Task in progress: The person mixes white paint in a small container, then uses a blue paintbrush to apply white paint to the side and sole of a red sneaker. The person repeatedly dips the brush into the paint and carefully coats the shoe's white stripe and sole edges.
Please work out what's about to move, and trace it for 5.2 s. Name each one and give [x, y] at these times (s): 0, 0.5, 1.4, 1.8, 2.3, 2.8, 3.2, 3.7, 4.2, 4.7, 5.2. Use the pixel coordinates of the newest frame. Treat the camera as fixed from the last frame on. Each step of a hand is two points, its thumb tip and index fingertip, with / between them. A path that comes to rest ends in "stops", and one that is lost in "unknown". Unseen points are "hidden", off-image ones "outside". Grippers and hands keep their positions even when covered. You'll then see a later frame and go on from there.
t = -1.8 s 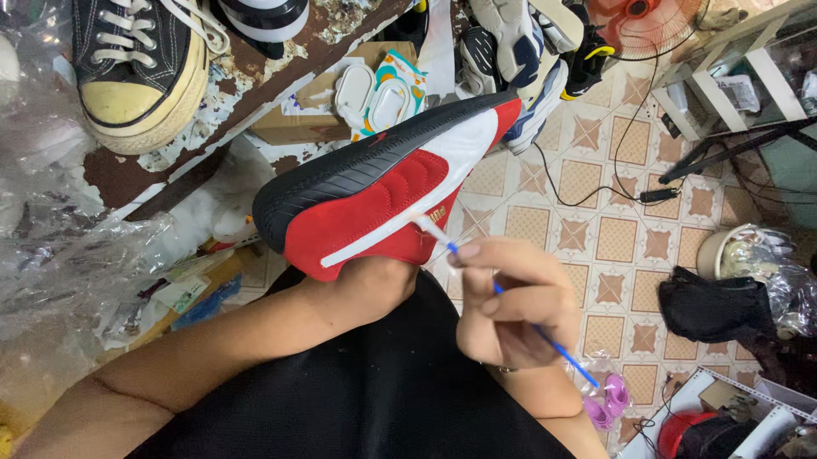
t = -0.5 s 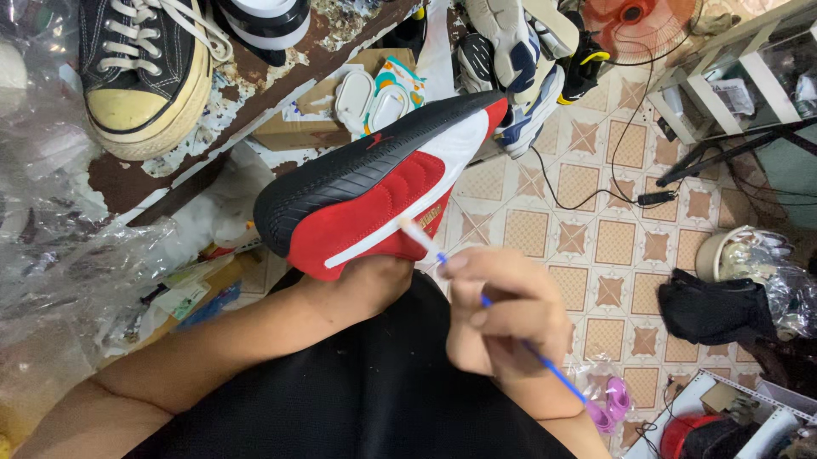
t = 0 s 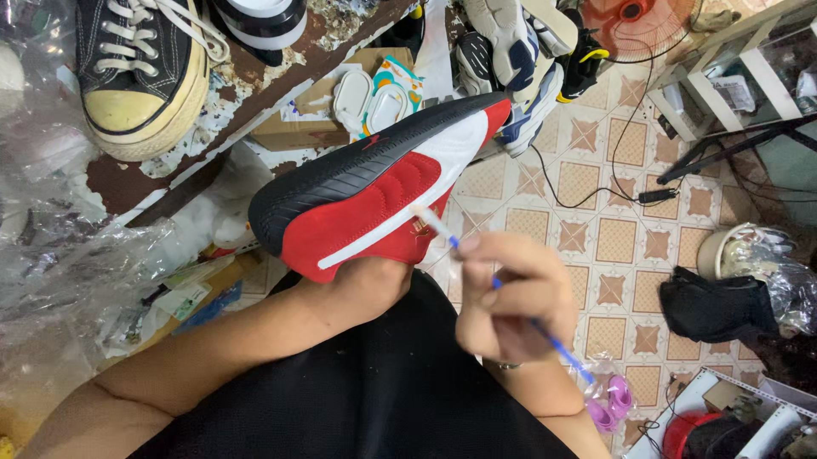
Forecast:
red sneaker with white stripe: [375, 189] [373, 193] [368, 195] [367, 209] [369, 221] [365, 222] [359, 207] [399, 199] [448, 200] [443, 202] [436, 210]
blue paintbrush: [503, 292] [527, 273] [519, 264] [499, 70] outside outside outside [556, 210] [561, 293] [555, 311] [544, 303]
left hand: [403, 254]/[433, 220] [408, 249]/[435, 215] [403, 253]/[424, 227] [383, 240]/[388, 233] [350, 234]/[362, 229] [356, 236]/[363, 210] [370, 234]/[370, 213] [373, 162]/[385, 179] [434, 184]/[423, 197] [431, 197]/[426, 201] [422, 208]/[424, 202]
right hand: [468, 262]/[496, 289] [502, 239]/[522, 266] [491, 234]/[518, 261] [460, 65]/[483, 71] outside outside outside [551, 192]/[572, 205] [535, 276]/[574, 289] [523, 285]/[563, 303] [512, 283]/[557, 297]

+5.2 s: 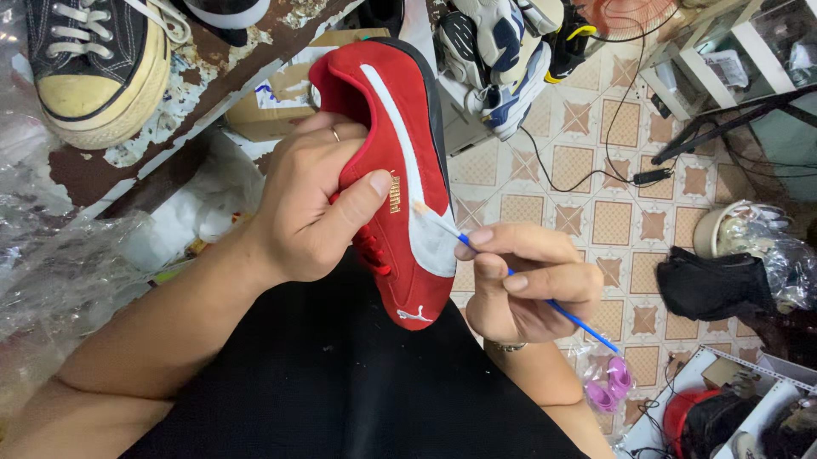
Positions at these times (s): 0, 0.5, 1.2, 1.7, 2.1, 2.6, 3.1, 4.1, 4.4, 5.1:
red sneaker with white stripe: [401, 185] [396, 187] [395, 192] [395, 201] [392, 205] [384, 207] [362, 190] [341, 190] [347, 198] [313, 220]
blue paintbrush: [516, 277] [516, 275] [515, 270] [510, 262] [512, 271] [502, 264] [537, 223] outside outside outside
left hand: [384, 183]/[390, 178] [377, 194]/[383, 188] [374, 207]/[386, 198] [374, 222]/[384, 214] [369, 227]/[391, 212] [361, 230]/[377, 217] [321, 178]/[348, 173] [264, 232]/[319, 207] [272, 242]/[319, 217] [288, 294]/[336, 255]
right hand: [482, 258]/[529, 271] [488, 255]/[529, 270] [486, 250]/[525, 262] [484, 247]/[524, 257] [483, 252]/[520, 262] [472, 245]/[509, 256] [513, 197]/[550, 216] outside outside outside

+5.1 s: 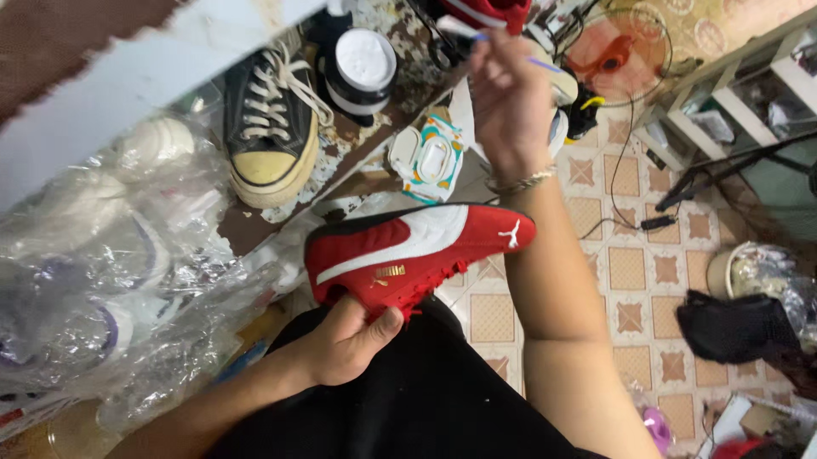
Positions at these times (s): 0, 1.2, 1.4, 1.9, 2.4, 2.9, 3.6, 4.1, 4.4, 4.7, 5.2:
red sneaker with white stripe: [411, 252] [528, 275] [527, 278] [518, 274] [509, 275] [501, 269] [510, 285] stops
blue paintbrush: [500, 47] [679, 329] [678, 330] [665, 337] [648, 336] [644, 348] [641, 369] [653, 363] [656, 361] [648, 364] [640, 369]
left hand: [401, 316]/[426, 283] [570, 336]/[567, 305] [569, 335]/[567, 305] [563, 330]/[560, 303] [551, 333]/[547, 303] [541, 333]/[539, 305] [544, 349]/[552, 312] [538, 352]/[542, 320] [538, 352]/[539, 322] [538, 351]/[542, 318] [537, 346]/[538, 314]
right hand: [506, 41]/[504, 48] [649, 310]/[684, 323] [651, 314]/[682, 326] [629, 313]/[667, 326] [618, 316]/[652, 332] [614, 323]/[647, 341] [614, 343]/[645, 361] [626, 338]/[654, 359] [630, 334]/[657, 356] [617, 335]/[644, 355] [614, 339]/[644, 359]

